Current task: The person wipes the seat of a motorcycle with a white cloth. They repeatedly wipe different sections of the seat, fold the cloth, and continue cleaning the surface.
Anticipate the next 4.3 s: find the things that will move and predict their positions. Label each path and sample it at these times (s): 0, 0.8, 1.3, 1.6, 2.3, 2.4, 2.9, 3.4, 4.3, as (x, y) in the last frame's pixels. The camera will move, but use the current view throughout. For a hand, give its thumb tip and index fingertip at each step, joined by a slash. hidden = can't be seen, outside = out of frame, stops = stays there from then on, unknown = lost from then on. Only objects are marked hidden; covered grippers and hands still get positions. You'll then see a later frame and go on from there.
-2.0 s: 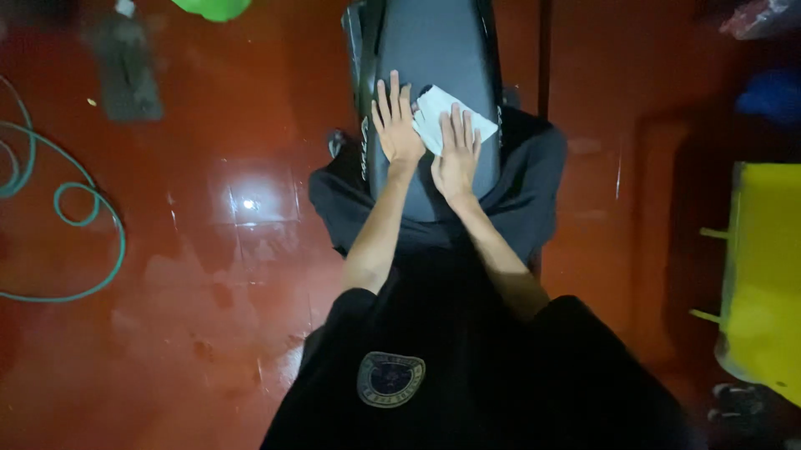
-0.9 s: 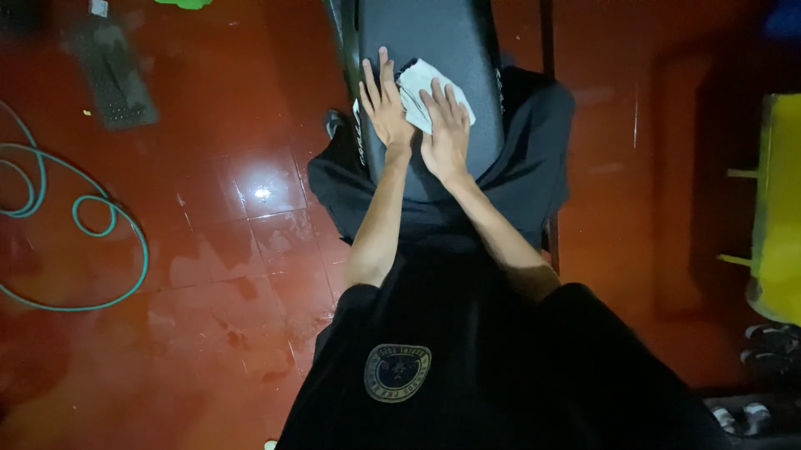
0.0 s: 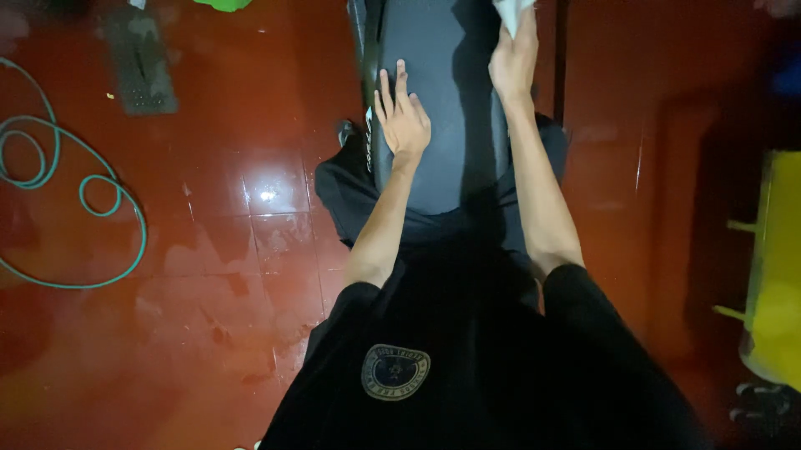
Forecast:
white cloth: (511, 13) (458, 88) (458, 95) (457, 95) (469, 8) (456, 30) (461, 100) outside (449, 87)
right hand: (506, 26)/outside (450, 124)/(446, 85) (454, 128)/(447, 90) (455, 128)/(446, 89) (454, 48)/outside (444, 73)/(434, 26) (468, 110)/(479, 99) (464, 27)/outside (455, 89)/(455, 75)

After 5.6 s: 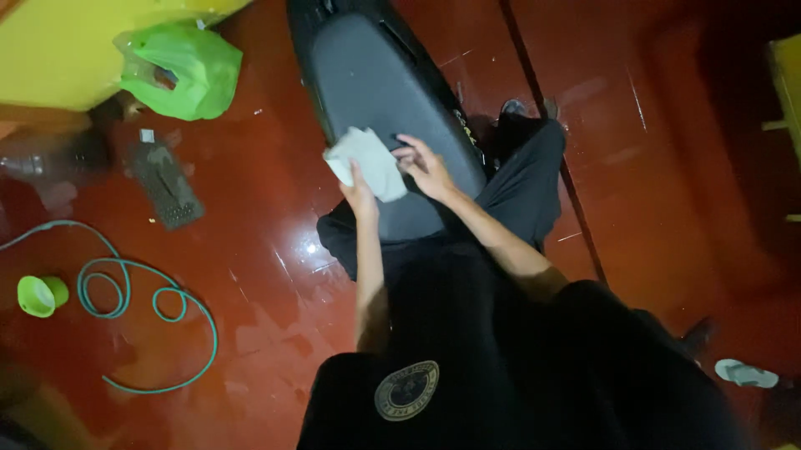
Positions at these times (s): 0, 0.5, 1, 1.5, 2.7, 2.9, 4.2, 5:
white cloth: (367, 162) (362, 97) (399, 196) (433, 171) (401, 59) (404, 66) (354, 108) (429, 200)
left hand: (354, 156)/(348, 157) (375, 120)/(372, 76) (419, 207)/(415, 177) (437, 153)/(425, 142) (385, 103)/(350, 88) (384, 103)/(353, 87) (365, 133)/(370, 102) (414, 189)/(417, 189)
right hand: (399, 164)/(397, 134) (432, 149)/(433, 120) (429, 153)/(426, 125) (433, 166)/(429, 156) (385, 78)/(378, 46) (398, 89)/(382, 58) (404, 130)/(403, 101) (430, 137)/(416, 119)

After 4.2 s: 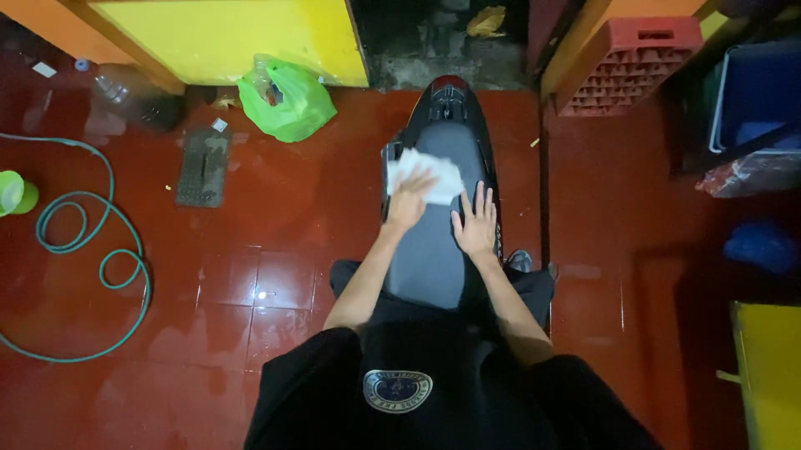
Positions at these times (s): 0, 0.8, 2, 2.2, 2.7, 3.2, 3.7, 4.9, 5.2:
white cloth: (424, 176) (444, 273) (480, 147) (479, 147) (478, 206) (538, 193) (485, 173) (467, 221) (492, 229)
left hand: (421, 198)/(439, 178) (438, 258)/(438, 260) (434, 218)/(409, 197) (433, 217)/(409, 197) (436, 211)/(413, 190) (433, 212)/(409, 192) (431, 212)/(409, 192) (430, 206)/(408, 184) (430, 226)/(406, 207)
right hand: (452, 211)/(462, 190) (472, 224)/(466, 207) (467, 164)/(486, 129) (470, 162)/(485, 129) (478, 231)/(477, 191) (518, 199)/(526, 196) (476, 193)/(492, 162) (448, 238)/(444, 211) (504, 222)/(504, 228)

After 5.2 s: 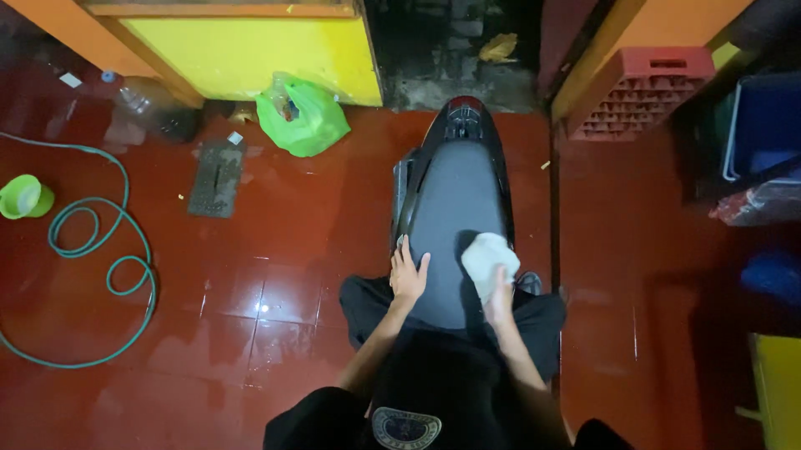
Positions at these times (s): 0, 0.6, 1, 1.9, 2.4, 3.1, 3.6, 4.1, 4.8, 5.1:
white cloth: (489, 262) (501, 207) (496, 213) (497, 209) (495, 208) (484, 242) (500, 291) (463, 187) (454, 170) (450, 165)
left hand: (428, 256)/(406, 237) (423, 253)/(403, 246) (414, 252)/(398, 256) (413, 249)/(398, 255) (412, 246)/(397, 253) (414, 247)/(398, 255) (429, 207)/(408, 209) stops
right hand: (500, 256)/(501, 261) (501, 230)/(512, 208) (487, 221)/(505, 210) (490, 217)/(504, 208) (491, 215)/(503, 204) (473, 268)/(475, 230) (506, 280)/(510, 280) (446, 190)/(452, 166) (450, 176)/(442, 161) (461, 160)/(462, 163)

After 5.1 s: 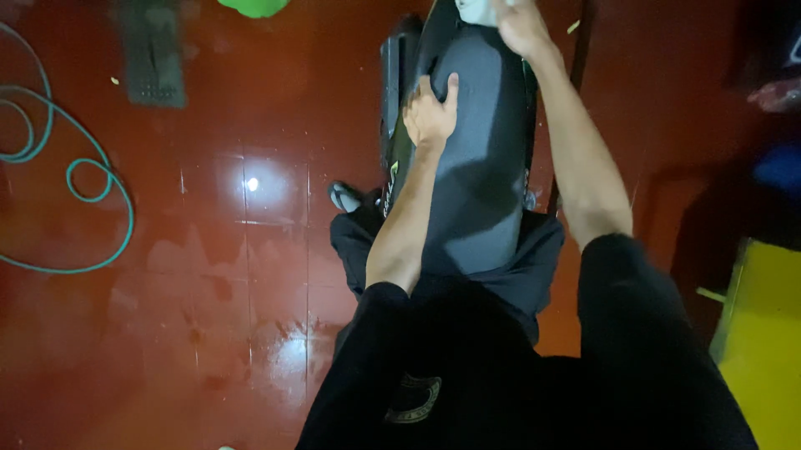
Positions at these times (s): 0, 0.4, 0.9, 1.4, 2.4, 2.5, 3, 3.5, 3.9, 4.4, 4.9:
white cloth: (479, 10) (519, 83) (548, 197) (532, 163) (452, 183) (452, 178) (453, 184) (414, 184) (416, 181) (412, 178) (406, 181)
left hand: (454, 78)/(430, 85) (451, 65)/(428, 66) (448, 111)/(408, 102) (429, 224)/(383, 202) (450, 216)/(444, 202) (461, 223)/(461, 205) (439, 213)/(420, 189) (369, 179)/(370, 173) (370, 176)/(370, 171) (361, 173)/(360, 167) (354, 177)/(363, 174)
right hand: outside/(497, 5) (512, 113)/(509, 78) (541, 211)/(537, 200) (507, 186)/(521, 155) (479, 190)/(489, 171) (477, 193)/(486, 176) (428, 233)/(425, 226) (455, 201)/(466, 184) (461, 161)/(472, 139) (447, 156)/(458, 138) (439, 143)/(435, 129)

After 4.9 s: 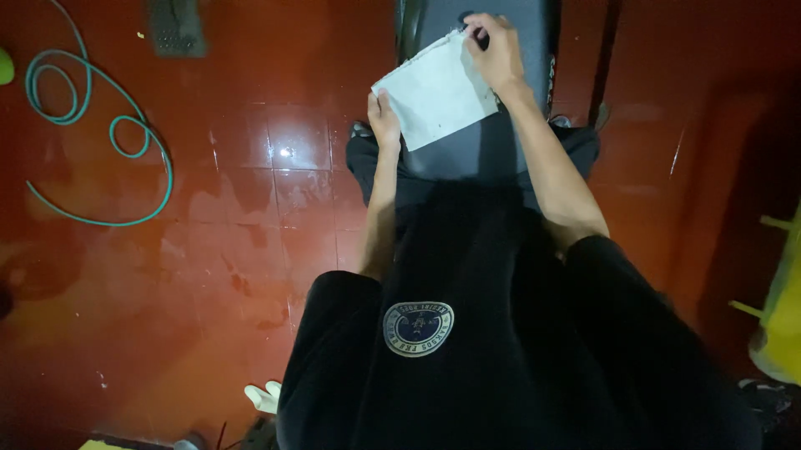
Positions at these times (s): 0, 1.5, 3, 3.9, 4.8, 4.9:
white cloth: (434, 90) (466, 78) hidden outside outside outside
left hand: (381, 92)/(390, 91) (443, 66)/(434, 53) (452, 45)/(425, 27) (451, 18)/(425, 29) outside outside
right hand: (469, 38)/(464, 20) (493, 79)/(489, 55) (507, 9)/outside outside outside (532, 8)/outside

